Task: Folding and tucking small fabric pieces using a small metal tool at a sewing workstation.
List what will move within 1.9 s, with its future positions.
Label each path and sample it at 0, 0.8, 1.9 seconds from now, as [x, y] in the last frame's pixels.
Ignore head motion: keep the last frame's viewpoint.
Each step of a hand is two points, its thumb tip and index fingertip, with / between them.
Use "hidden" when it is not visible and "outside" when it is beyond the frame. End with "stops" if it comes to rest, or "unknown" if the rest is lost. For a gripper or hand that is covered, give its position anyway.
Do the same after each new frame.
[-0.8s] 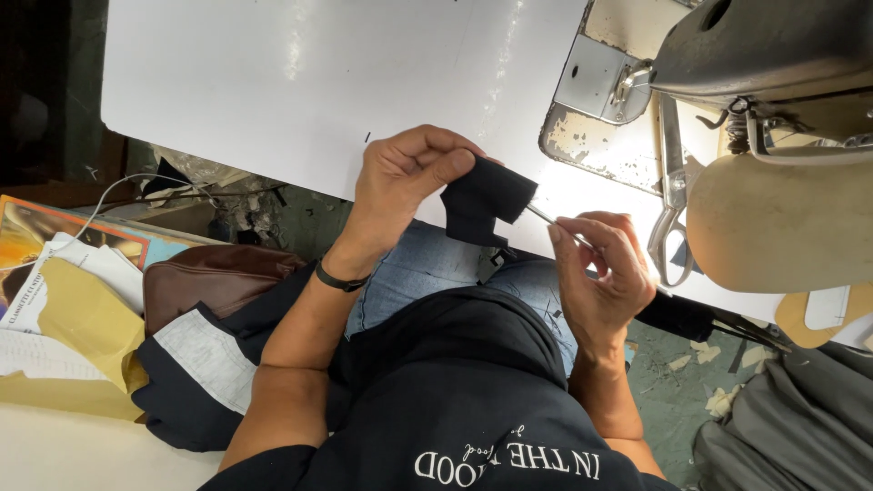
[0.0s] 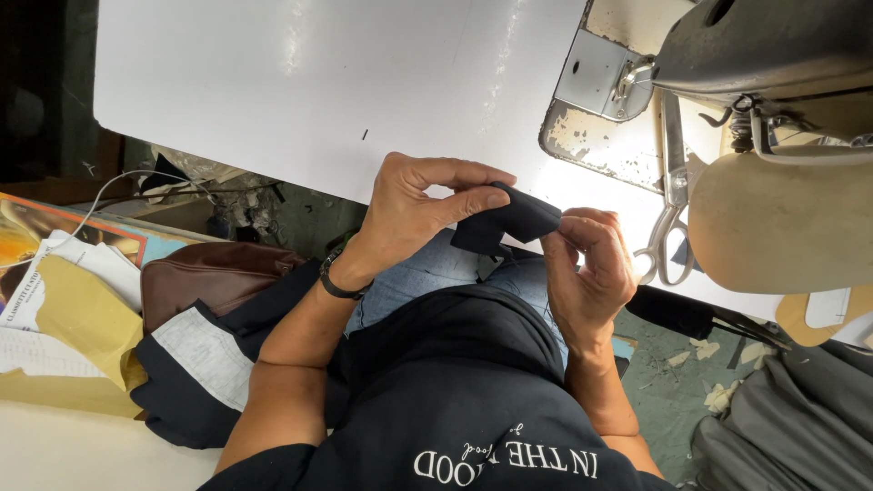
small black fabric piece: [507, 218] [508, 223] [533, 193]
left hand: [506, 197]/[508, 177] [515, 205]/[514, 191] [532, 184]/[525, 158]
right hand: [549, 221]/[556, 223] [536, 221]/[547, 229] [527, 200]/[535, 208]

